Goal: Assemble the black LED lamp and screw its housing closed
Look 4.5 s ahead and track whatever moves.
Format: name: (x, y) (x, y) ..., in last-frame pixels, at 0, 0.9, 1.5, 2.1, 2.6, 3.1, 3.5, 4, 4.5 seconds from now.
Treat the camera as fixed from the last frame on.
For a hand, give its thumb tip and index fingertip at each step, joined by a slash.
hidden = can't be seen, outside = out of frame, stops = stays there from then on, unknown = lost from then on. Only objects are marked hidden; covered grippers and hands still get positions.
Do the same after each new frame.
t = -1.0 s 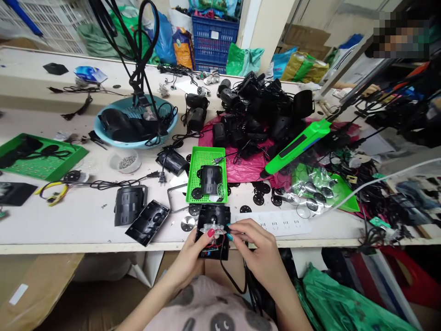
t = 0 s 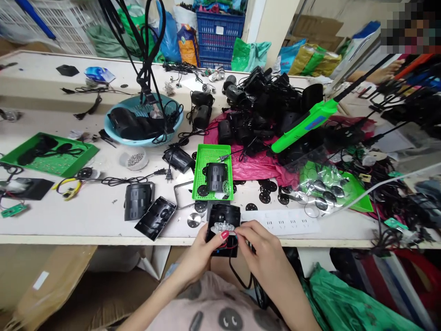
black LED lamp body with cord: (223, 230) (213, 219) (219, 218) (217, 220) (215, 220) (252, 214) (284, 202) stops
clear plastic bag of discs: (320, 188) (324, 180) (319, 180) (309, 175) (306, 172) (294, 177) (301, 182) (299, 179) (295, 179)
left hand: (224, 230)/(223, 222) (214, 217)/(214, 213) (219, 216)/(219, 212) (217, 216)/(217, 212) (213, 217)/(214, 214) (251, 214)/(252, 211) (287, 198)/(283, 200) stops
right hand: (241, 235)/(231, 237) (323, 205)/(320, 202) (317, 205)/(328, 204) (317, 200)/(322, 200) (316, 195)/(321, 190) (310, 200)/(311, 195) (315, 213)/(317, 207) (302, 209)/(298, 206) (303, 208)/(298, 209)

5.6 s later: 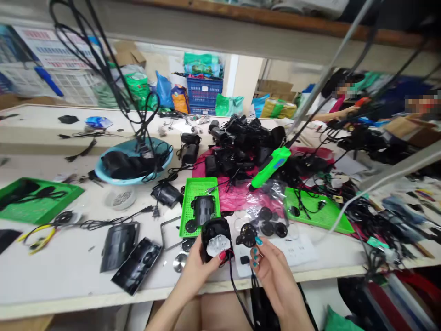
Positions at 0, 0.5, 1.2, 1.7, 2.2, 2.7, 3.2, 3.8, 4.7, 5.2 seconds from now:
black LED lamp body with cord: (217, 241) (187, 279) (190, 276) (190, 274) (190, 274) (192, 272) (191, 273) (191, 272) (190, 271) hidden
black perforated pattern disc: (248, 235) (190, 283) (192, 279) (192, 278) (192, 278) (194, 275) (193, 277) (194, 275) (192, 279) hidden
green electric screwdriver: (270, 168) (270, 168) (270, 168) (270, 168) (270, 168) (270, 168) (266, 205) (250, 200) (268, 212) (286, 281)
left hand: (222, 251)/(215, 233) (191, 296)/(183, 267) (181, 291)/(189, 284) (187, 297)/(190, 289) (185, 294)/(190, 291) (186, 291)/(190, 290) (186, 292)/(191, 289) (186, 290)/(190, 289) (186, 290)/(189, 290) (215, 269)/(220, 262)
right hand: (259, 242)/(257, 241) (196, 277)/(205, 292) (196, 279)/(199, 288) (196, 279)/(200, 289) (198, 278)/(201, 291) (273, 192)/(284, 178) (248, 205)/(254, 193) (264, 201)/(243, 192) (284, 223)/(255, 203) (335, 296)/(289, 261)

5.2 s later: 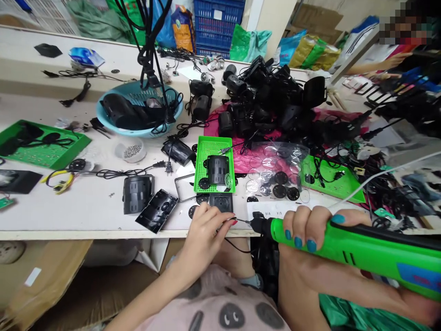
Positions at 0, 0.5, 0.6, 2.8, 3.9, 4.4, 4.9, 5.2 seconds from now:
black LED lamp body with cord: hidden hidden hidden (204, 223) (206, 221) (209, 221) (208, 220) (222, 244)
black perforated pattern disc: hidden hidden hidden (206, 228) (208, 226) (211, 225) (209, 224) (225, 250)
green electric screwdriver: (358, 247) (370, 258) (373, 260) hidden (258, 203) (253, 203) (278, 187) (294, 177)
left hand: (232, 221)/(237, 216) (233, 224)/(238, 224) (232, 225)/(238, 224) (203, 237)/(208, 237) (218, 245)/(197, 210) (219, 236)/(206, 211) (218, 235)/(204, 210) (235, 263)/(225, 226)
right hand: (422, 268)/(344, 225) outside/(356, 237) outside/(354, 236) unknown

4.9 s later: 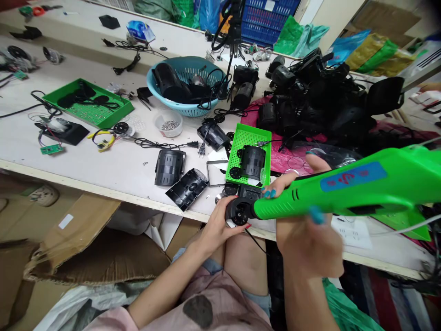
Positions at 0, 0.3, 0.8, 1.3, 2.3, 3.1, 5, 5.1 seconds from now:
black LED lamp body with cord: (240, 210) (258, 238) (280, 254) (280, 254) (249, 240) (241, 224) (237, 212) (236, 215)
clear plastic bag of discs: (320, 158) (320, 158) (320, 158) (320, 158) (320, 158) (320, 158) (405, 182) (388, 184)
black perforated pattern disc: (240, 214) (261, 245) (282, 250) (281, 249) hidden hidden hidden hidden
green electric screwdriver: (390, 183) (422, 174) (406, 188) (409, 195) (418, 125) stops
left hand: (248, 227)/(238, 198) (271, 264)/(265, 220) (299, 285)/(291, 243) (297, 283)/(287, 248) (248, 238)/(244, 215) (247, 240)/(233, 204) (258, 226)/(238, 207) (251, 224)/(237, 205)

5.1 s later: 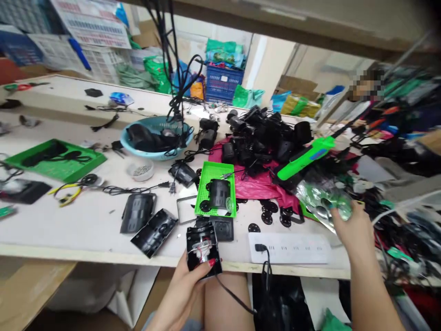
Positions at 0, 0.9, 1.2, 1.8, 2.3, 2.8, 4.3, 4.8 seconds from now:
black LED lamp body with cord: (203, 250) (207, 250) (209, 247) (209, 250) (211, 251) (207, 262) hidden hidden
clear plastic bag of discs: (322, 196) (327, 207) stops
black curved housing cover: (220, 193) (212, 187) (228, 199) (243, 217) (250, 230) (222, 255) hidden hidden
left hand: (215, 256)/(206, 240) (217, 261)/(210, 241) (219, 259)/(213, 241) (220, 265)/(211, 242) (220, 270)/(214, 247) (201, 249)/(213, 243) unknown
right hand: (328, 205)/(337, 199) (215, 206)/(217, 171) (231, 220)/(236, 183) (242, 238)/(252, 200) (253, 256)/(263, 213) (234, 294)/(226, 229) unknown

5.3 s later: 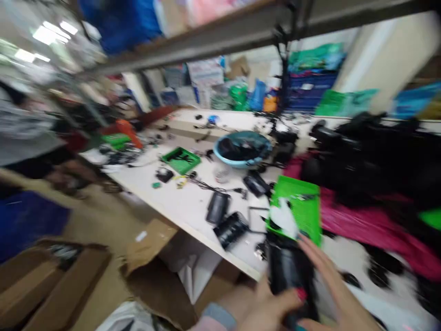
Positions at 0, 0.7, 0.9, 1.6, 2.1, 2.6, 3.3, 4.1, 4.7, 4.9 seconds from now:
black LED lamp body with cord: (289, 283) outside outside (298, 307) (279, 283) (276, 280) (275, 276) (282, 274) (291, 289) (289, 290)
black curved housing cover: (291, 271) outside outside (311, 305) (308, 279) (350, 249) (353, 253) stops
white wiping cloth: (284, 218) (284, 218) (284, 218) (284, 218) (284, 218) (284, 218) (306, 229) (343, 258) (348, 300) (332, 310)
right hand: (297, 301)/(300, 240) (337, 309)/(330, 272) (333, 309)/(326, 274) outside/(304, 271) (304, 324)/(316, 254) (340, 252)/(354, 224) (314, 238)/(301, 221) (335, 243)/(326, 233) (350, 281)/(385, 259) (325, 287)/(369, 262)

